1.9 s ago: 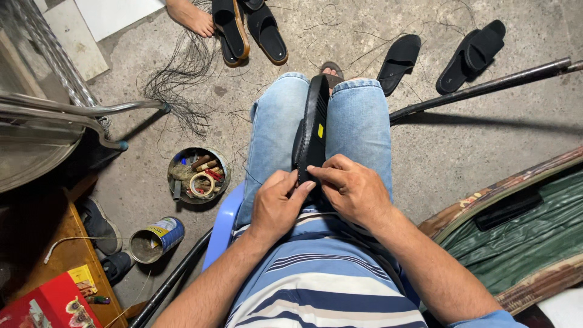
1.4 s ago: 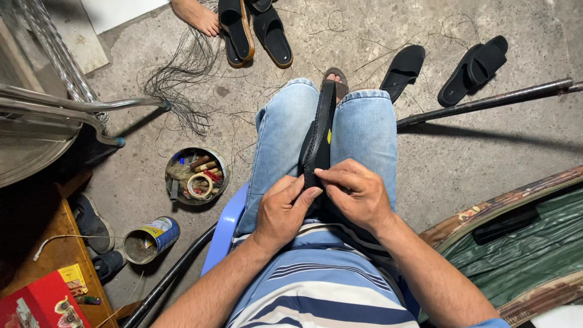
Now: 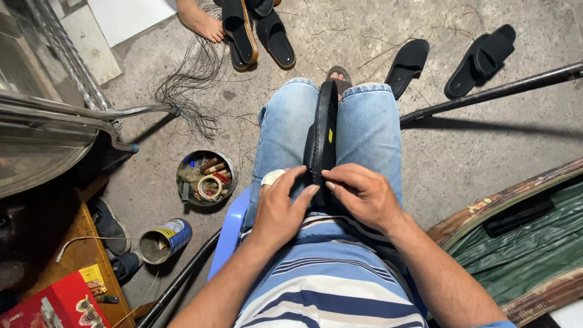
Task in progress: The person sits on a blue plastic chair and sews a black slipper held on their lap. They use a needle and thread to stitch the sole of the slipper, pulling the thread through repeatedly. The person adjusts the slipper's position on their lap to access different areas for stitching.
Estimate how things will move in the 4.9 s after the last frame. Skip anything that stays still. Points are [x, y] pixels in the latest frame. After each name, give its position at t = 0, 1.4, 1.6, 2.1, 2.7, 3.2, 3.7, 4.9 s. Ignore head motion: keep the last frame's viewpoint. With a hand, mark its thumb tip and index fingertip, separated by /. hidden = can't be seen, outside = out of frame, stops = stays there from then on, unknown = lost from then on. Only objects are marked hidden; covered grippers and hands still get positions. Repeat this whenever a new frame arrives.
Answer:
black sewing thread: hidden [301, 189] [308, 179] [305, 175] [301, 170] [304, 175] [270, 169] [266, 172]
left hand: [315, 189]/[306, 167] [294, 203]/[293, 200] [302, 190]/[301, 189] [310, 183]/[317, 181] [300, 173]/[286, 171] [302, 179]/[288, 169] [306, 191]/[324, 172] [328, 195]/[317, 185]
right hand: [327, 183]/[322, 176] [325, 181]/[321, 175] [324, 181]/[320, 175] [323, 180]/[318, 173] [319, 182]/[315, 175] [318, 182]/[315, 175] [334, 199]/[322, 180] [356, 181]/[353, 156]

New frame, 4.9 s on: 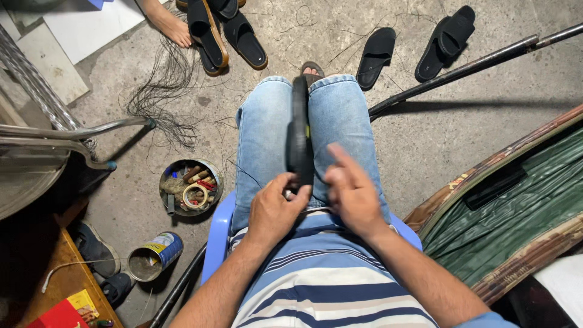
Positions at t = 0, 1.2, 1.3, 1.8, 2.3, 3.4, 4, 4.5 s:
black slipper with yellow sticker: [300, 135] [296, 133] [295, 132] [289, 131] [290, 133] [295, 131] [300, 137] [301, 140]
stitching awl needle: hidden hidden hidden hidden [288, 163] hidden [317, 165] [581, 160]
black sewing thread: [246, 173] [246, 176] [244, 176] [237, 173] [268, 179] hidden [310, 169] hidden
left hand: [310, 189]/[298, 180] [298, 187]/[289, 169] [298, 187]/[288, 168] [286, 183]/[278, 164] [272, 186]/[268, 172] [272, 188]/[289, 166] [302, 187]/[297, 163] [311, 179]/[280, 134]
right hand: [334, 172]/[330, 148] [314, 178]/[301, 169] [312, 176]/[299, 167] [297, 167]/[285, 161] [295, 166]/[289, 160] [300, 185]/[290, 173] [328, 168]/[326, 135] outside

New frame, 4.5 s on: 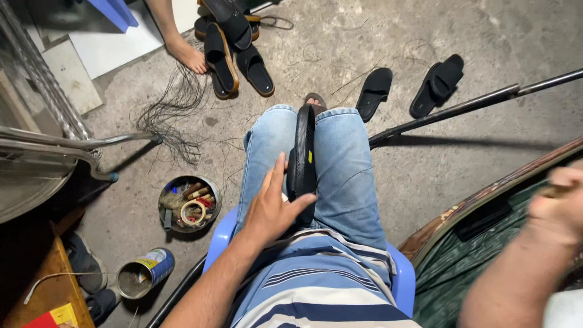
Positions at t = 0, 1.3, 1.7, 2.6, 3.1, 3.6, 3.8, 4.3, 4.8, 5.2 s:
black slipper with yellow sticker: [302, 160] [368, 184] [337, 192] [336, 166] [337, 162] [337, 160] [339, 159] [338, 157] [327, 160] [323, 163]
stitching awl needle: [552, 190] [398, 125] [345, 150] [352, 148] [351, 145] [345, 142] [350, 143] [360, 145] [372, 147] [398, 134]
black sewing thread: hidden [236, 147] [170, 214] [271, 171] [275, 170] [275, 165] [334, 151] [339, 150] [344, 149] [315, 155]
left hand: [311, 197]/[283, 155] [120, 146]/[134, 149] [111, 228]/[113, 218] [344, 162]/[338, 153] [347, 151]/[345, 148] [343, 149]/[344, 145] [324, 157]/[323, 157] [333, 147]/[344, 126] [323, 149]/[333, 123] [313, 160]/[315, 132]
right hand: [558, 155]/[557, 165] [381, 130]/[381, 118] [335, 154]/[340, 139] [366, 155]/[354, 150] [369, 155]/[354, 146] [357, 151]/[350, 142] [363, 153]/[350, 145] [358, 147]/[348, 140] [352, 149]/[348, 147] [328, 154]/[321, 149]

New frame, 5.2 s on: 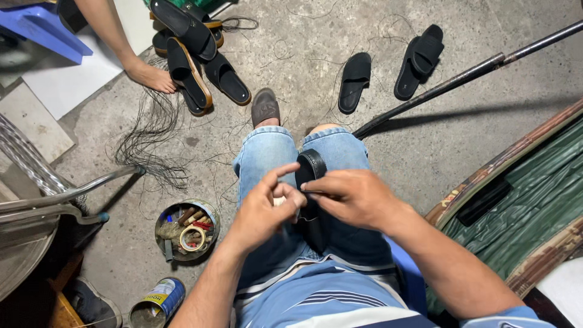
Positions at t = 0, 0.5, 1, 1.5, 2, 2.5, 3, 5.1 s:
stitching awl needle: [387, 159] [421, 136] [360, 175] [344, 175] [327, 175] [329, 170] [330, 171] hidden
black sewing thread: [302, 195] [339, 175] [333, 179] [318, 180] [302, 182] [256, 187] [318, 188] [359, 172]
left hand: [300, 200]/[299, 166] [292, 197]/[300, 190] [305, 195]/[308, 171] [286, 179]/[292, 171] [275, 189]/[273, 172] [328, 178]/[327, 176] [311, 198]/[310, 195] [293, 201]/[299, 197]
right hand: [315, 193]/[307, 188] [401, 138]/[403, 120] [341, 175]/[334, 171] [352, 166]/[336, 157] [348, 180]/[328, 175] [350, 177]/[335, 173] [345, 178]/[334, 173] [529, 76]/[539, 72]

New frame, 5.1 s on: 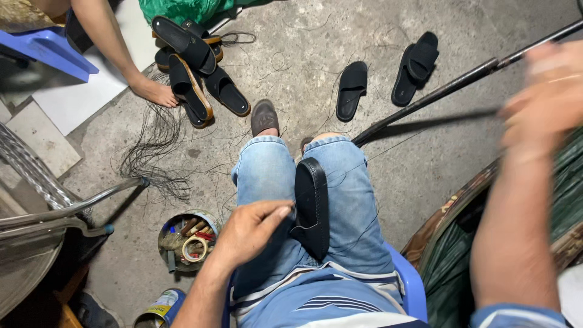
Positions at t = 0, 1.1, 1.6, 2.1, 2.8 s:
left hand: [285, 208]/[292, 204] [278, 178]/[276, 177] [307, 200]/[302, 181] [321, 182]/[319, 178] [311, 187]/[315, 184]
right hand: [518, 77]/[528, 73] [333, 172]/[318, 161] [343, 181]/[321, 178] [344, 180]/[327, 177] [338, 178]/[326, 173]

